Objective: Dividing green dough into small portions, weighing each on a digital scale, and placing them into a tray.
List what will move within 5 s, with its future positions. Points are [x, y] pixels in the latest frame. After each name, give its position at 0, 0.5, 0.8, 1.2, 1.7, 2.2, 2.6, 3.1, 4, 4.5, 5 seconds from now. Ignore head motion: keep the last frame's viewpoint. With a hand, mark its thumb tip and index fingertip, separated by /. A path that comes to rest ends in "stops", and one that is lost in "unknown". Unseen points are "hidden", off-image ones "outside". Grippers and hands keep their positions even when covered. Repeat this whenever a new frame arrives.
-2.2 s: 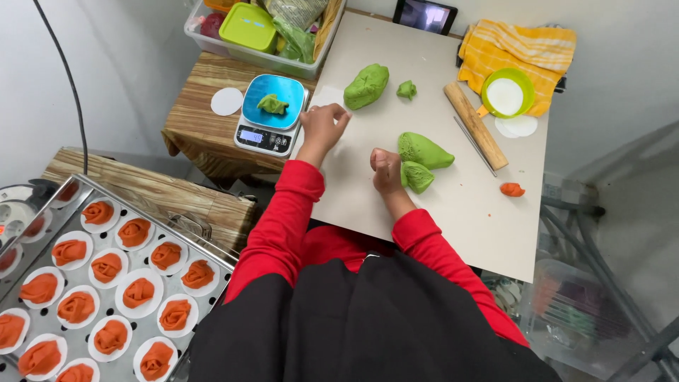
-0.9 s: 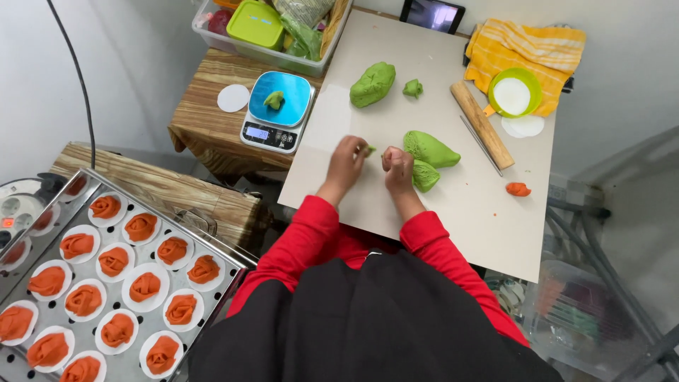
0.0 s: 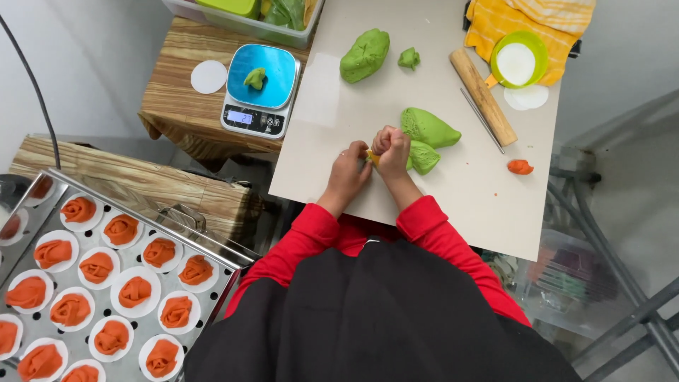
yellow dough scraper: [371, 157] [374, 163] [395, 187] hidden hidden hidden hidden hidden hidden hidden hidden
small ragged green dough portion: [255, 79] [255, 79] [255, 79] [255, 79] [255, 79] [255, 79] [255, 79] [267, 80] [411, 82] [427, 85] [427, 85]
tiny green dough piece: [364, 156] [357, 153] [380, 159] [370, 157] [273, 81] [270, 83] [270, 83] hidden hidden hidden hidden
left hand: [370, 163]/[365, 149] [357, 150]/[352, 149] [383, 142]/[377, 136] [373, 163]/[375, 155] [276, 80]/[272, 83] [339, 127]/[337, 123] [341, 129]/[341, 125] [283, 86]/[250, 64] [416, 86]/[415, 77] [401, 103]/[403, 93] [398, 144]/[399, 138]
right hand: [398, 127]/[389, 148] [392, 134]/[387, 156] [425, 156]/[414, 175] [415, 158]/[407, 178] [410, 164]/[402, 183] [415, 161]/[406, 179] [418, 161]/[407, 179] [418, 159]/[407, 178] [415, 161]/[407, 180] [418, 164]/[409, 180] [419, 167]/[409, 182]

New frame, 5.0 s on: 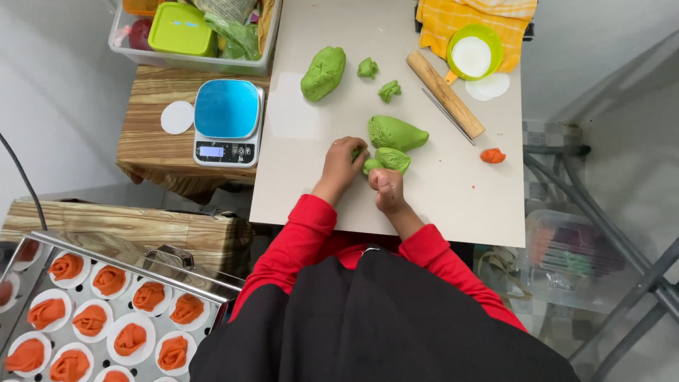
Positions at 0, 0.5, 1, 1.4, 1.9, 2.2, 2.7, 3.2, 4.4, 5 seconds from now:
yellow dough scraper: hidden [386, 195] [381, 178] [373, 173] hidden hidden hidden hidden hidden hidden
small rounded green dough portion: hidden [367, 170] [366, 175] [365, 172] [365, 179] [367, 180] [355, 173] [342, 172] [332, 172] [297, 131]
left hand: [365, 153]/[365, 147] [372, 174]/[370, 156] [373, 181]/[371, 166] [370, 178]/[367, 167] [373, 180]/[367, 171] [376, 184]/[371, 167] [357, 174]/[357, 160] [346, 173]/[352, 154] [315, 150]/[337, 162] [302, 133]/[292, 120]
right hand: [383, 175]/[378, 191] [416, 169]/[404, 187] [421, 166]/[402, 180] [398, 157]/[387, 175] [377, 144]/[372, 163] [387, 147]/[380, 168] [388, 157]/[381, 177] [388, 158]/[380, 176] [370, 167]/[368, 183] [376, 164]/[372, 181]

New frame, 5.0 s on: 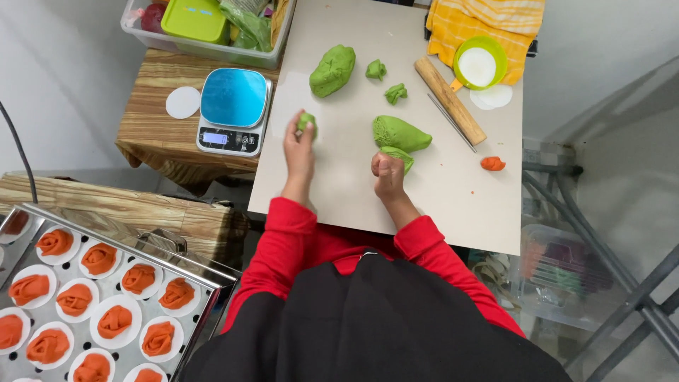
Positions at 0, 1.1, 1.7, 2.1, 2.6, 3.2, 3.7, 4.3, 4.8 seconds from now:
yellow dough scraper: hidden hidden hidden hidden hidden [376, 157] [364, 145] hidden hidden
small rounded green dough portion: [306, 122] [230, 92] [230, 92] [235, 89] [325, 114] [361, 155] [360, 154] [283, 114] [226, 99]
left hand: [310, 125]/[301, 112] [341, 137]/[338, 127] [337, 134]/[334, 124] [240, 97]/[225, 83] [328, 124]/[319, 108] [366, 164]/[363, 147] [364, 162]/[360, 148] [294, 120]/[279, 106] [256, 107]/[227, 86]
right hand: [383, 159]/[377, 177] [382, 158]/[376, 176] [379, 160]/[375, 177] [377, 162]/[375, 178] [376, 160]/[374, 177] [409, 130]/[393, 149] [392, 124]/[380, 144] [369, 117]/[364, 139] [375, 117]/[370, 139]

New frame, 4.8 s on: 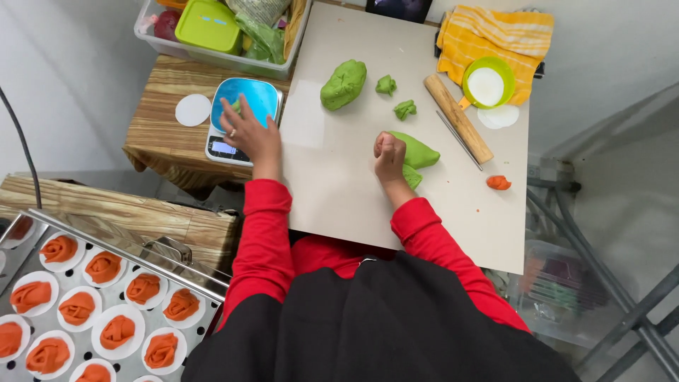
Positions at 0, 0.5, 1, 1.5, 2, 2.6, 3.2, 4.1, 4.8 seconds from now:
small rounded green dough portion: [240, 106] [240, 106] [240, 106] [238, 109] [255, 106] [365, 178] [362, 177] [247, 110] [239, 109]
left hand: [268, 119]/[241, 98] [361, 164]/[351, 141] [360, 166]/[354, 145] [239, 118]/[222, 101] [259, 118]/[249, 103] [370, 181]/[369, 171] [366, 181]/[365, 172] [252, 109]/[243, 102] [355, 157]/[346, 136]
right hand: [388, 135]/[381, 156] [381, 138]/[376, 159] [361, 163]/[360, 181] [369, 166]/[369, 181] [365, 168]/[368, 183] [421, 147]/[404, 166] [404, 137]/[392, 159] [398, 147]/[387, 167] [372, 162]/[369, 184]

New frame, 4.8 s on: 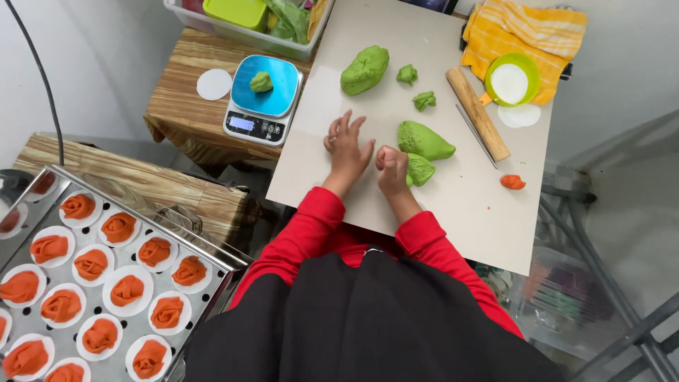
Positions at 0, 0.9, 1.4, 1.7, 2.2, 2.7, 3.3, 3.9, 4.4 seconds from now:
yellow dough scraper: hidden hidden hidden [401, 184] [387, 169] [384, 172] hidden hidden [403, 197]
small rounded green dough portion: [261, 82] [261, 82] [287, 81] [375, 171] [378, 172] [362, 154] [264, 85] stops
left hand: [371, 142]/[364, 120] [339, 112]/[331, 97] [290, 93]/[281, 78] [370, 178]/[375, 165] [375, 178]/[379, 167] [360, 162]/[360, 148] [285, 102]/[252, 78] [368, 154]/[365, 140] [374, 167]/[377, 156]
right hand: [388, 146]/[382, 169] [405, 171]/[398, 188] [409, 169]/[401, 186] [435, 157]/[419, 176] [409, 141]/[399, 162] [405, 145]/[398, 165] [390, 153]/[382, 174] [405, 169]/[399, 188] [429, 177]/[418, 194]

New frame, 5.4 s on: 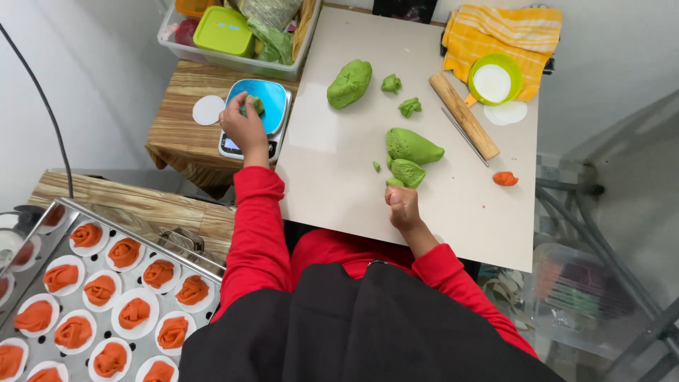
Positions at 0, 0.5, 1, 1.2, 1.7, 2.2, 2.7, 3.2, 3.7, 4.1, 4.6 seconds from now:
left hand: [247, 99]/[246, 96] [258, 113]/[258, 106] [261, 116]/[259, 110] [276, 116]/[273, 108] [369, 172]/[368, 163] [370, 171]/[369, 162] [369, 170]/[369, 162] [368, 171]/[367, 161] [357, 159]/[357, 149] [258, 116]/[261, 109] [311, 127]/[307, 123]
right hand: [393, 192]/[392, 206] [394, 191]/[392, 205] [394, 191]/[392, 206] [399, 188]/[396, 204] [406, 181]/[403, 200] [410, 179]/[406, 199] [403, 176]/[398, 198] [378, 178]/[382, 201] [436, 173]/[426, 194] [418, 175]/[413, 197] [421, 174]/[415, 197]

